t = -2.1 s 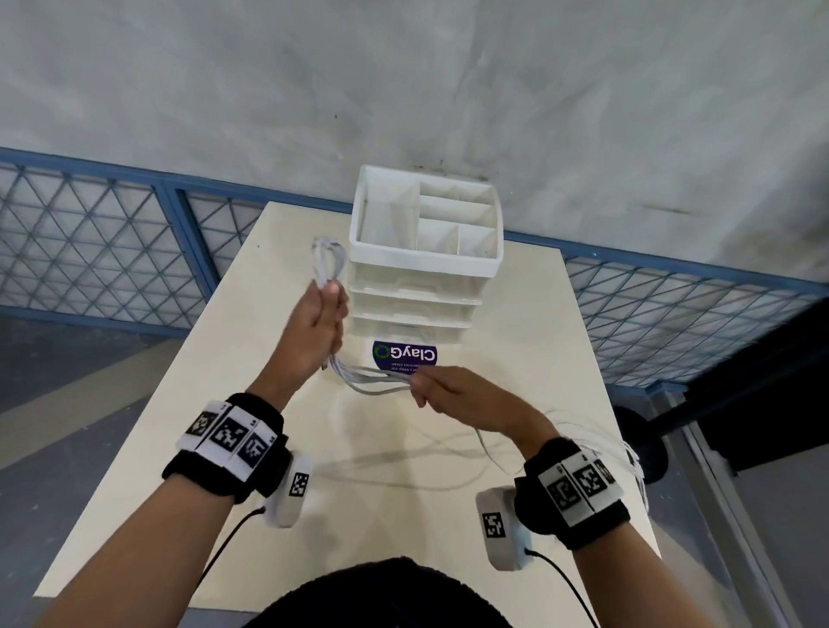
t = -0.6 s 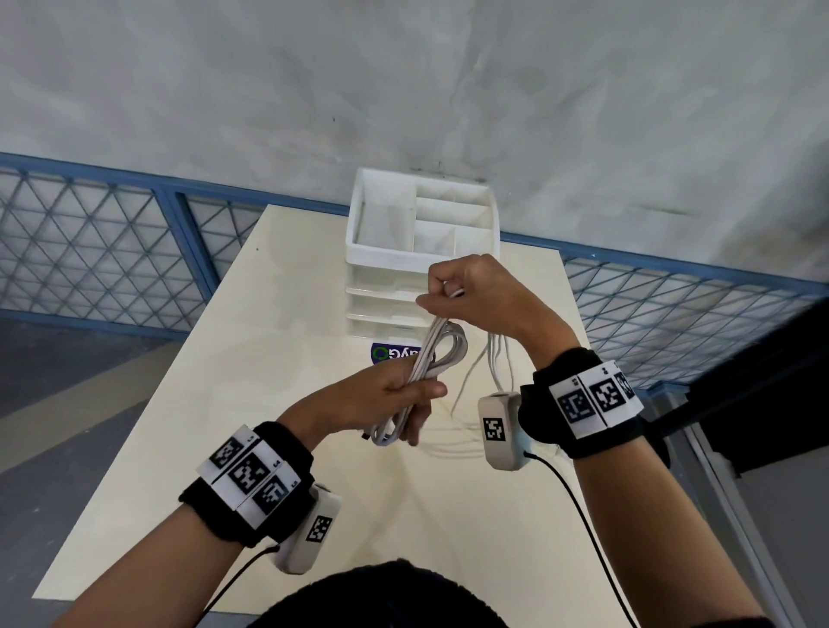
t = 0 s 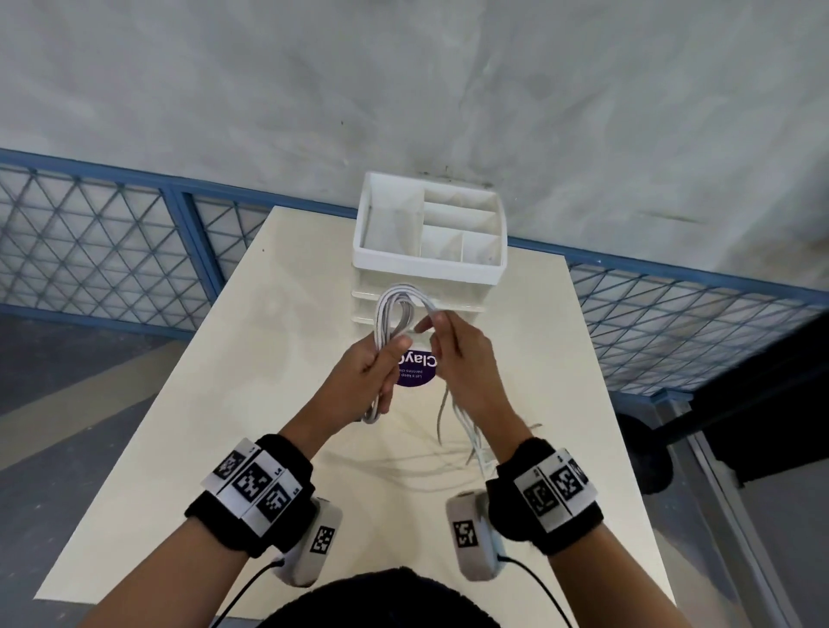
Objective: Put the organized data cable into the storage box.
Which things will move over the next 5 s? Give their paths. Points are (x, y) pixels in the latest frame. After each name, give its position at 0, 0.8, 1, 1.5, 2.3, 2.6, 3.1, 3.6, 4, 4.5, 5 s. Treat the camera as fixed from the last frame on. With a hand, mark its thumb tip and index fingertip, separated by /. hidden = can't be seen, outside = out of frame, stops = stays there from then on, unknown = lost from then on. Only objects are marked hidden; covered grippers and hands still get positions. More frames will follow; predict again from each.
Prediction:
white data cable bundle: (392, 334) (389, 322) (348, 309) (377, 345) (406, 367) (400, 379) (416, 399) (406, 386) (411, 379) (413, 378) (424, 381)
left hand: (406, 334)/(399, 372) (408, 301)/(422, 338) (359, 274)/(374, 309) (387, 319)/(386, 363) (417, 342)/(434, 377) (418, 352)/(417, 401) (430, 361)/(427, 419) (429, 380)/(411, 413) (431, 376)/(412, 406) (435, 372)/(444, 390) (454, 402)/(447, 402)
right hand: (437, 312)/(421, 333) (425, 317)/(373, 316) (381, 365)/(366, 402) (388, 366)/(386, 384) (417, 352)/(425, 375) (423, 364)/(463, 374) (426, 332)/(467, 342) (441, 312)/(467, 341) (443, 310)/(429, 334) (432, 302)/(420, 348) (397, 319)/(404, 322)

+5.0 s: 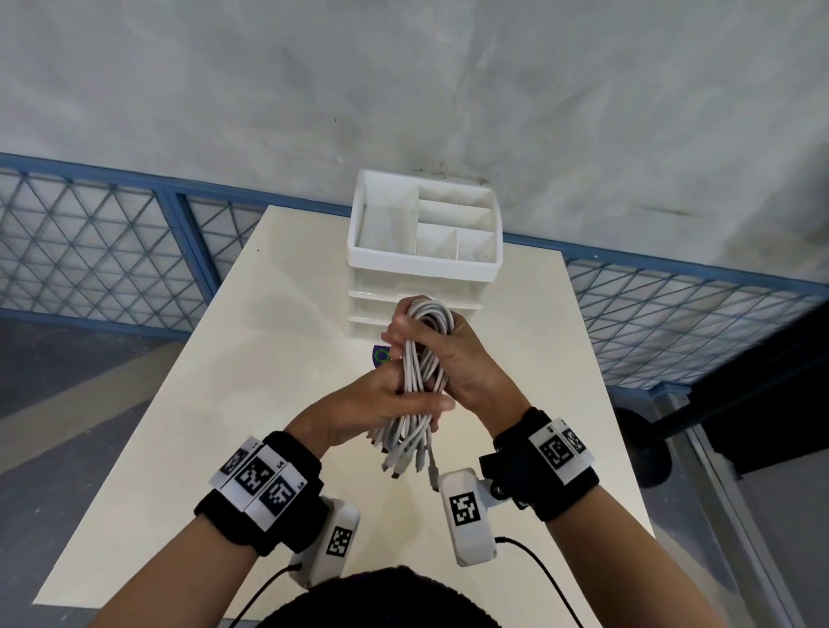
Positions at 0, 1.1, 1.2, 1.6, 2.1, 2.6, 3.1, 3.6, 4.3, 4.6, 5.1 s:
white data cable bundle: (420, 381) (432, 357) (429, 358) (428, 349) (442, 345) (447, 344) (450, 345) (446, 348) (458, 353) (483, 351) (478, 323)
left hand: (450, 401)/(443, 401) (442, 406)/(431, 387) (438, 400)/(431, 384) (439, 396)/(438, 374) (442, 403)/(444, 395) (450, 412)/(449, 392) (414, 367)/(427, 369) (444, 386)/(447, 377) (447, 377)/(454, 351) (400, 347)/(416, 348) (407, 304)/(415, 319)
right hand: (391, 319)/(399, 321) (420, 282)/(429, 302) (417, 284)/(425, 304) (411, 314)/(404, 334) (416, 314)/(443, 338) (420, 317)/(444, 345) (428, 312)/(453, 342) (425, 319)/(422, 333) (440, 329)/(434, 348) (465, 326)/(472, 345) (454, 305)/(468, 335)

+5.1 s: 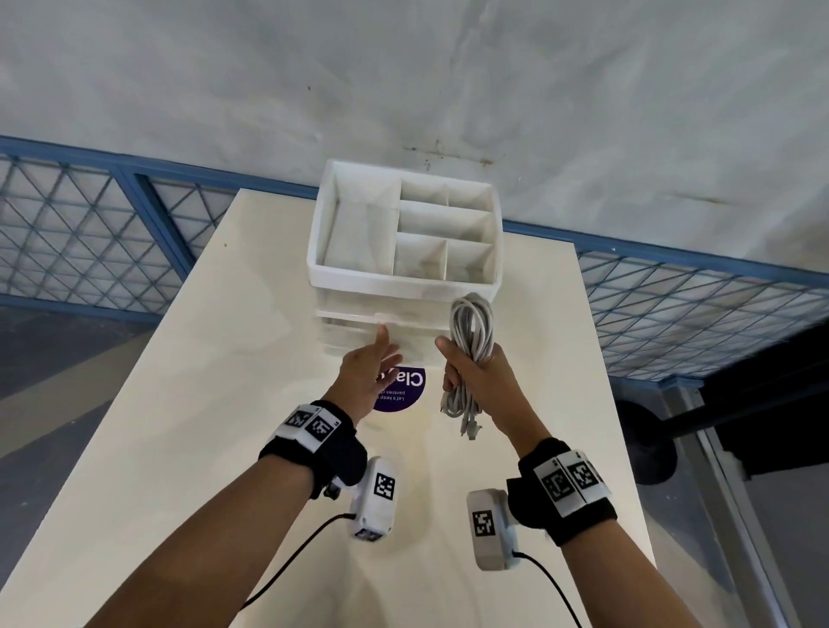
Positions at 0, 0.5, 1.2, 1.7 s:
white data cable bundle: (468, 363) (376, 341) (375, 366) (391, 355)
translucent white plastic drawer: (395, 337) (382, 356) (384, 352) (389, 353)
left hand: (386, 326)/(396, 343) (376, 372)/(395, 382) (363, 349)/(391, 364) (383, 353)/(397, 355)
right hand: (438, 339)/(455, 377) (356, 358)/(377, 341) (391, 362)/(390, 362) (453, 370)/(424, 356)

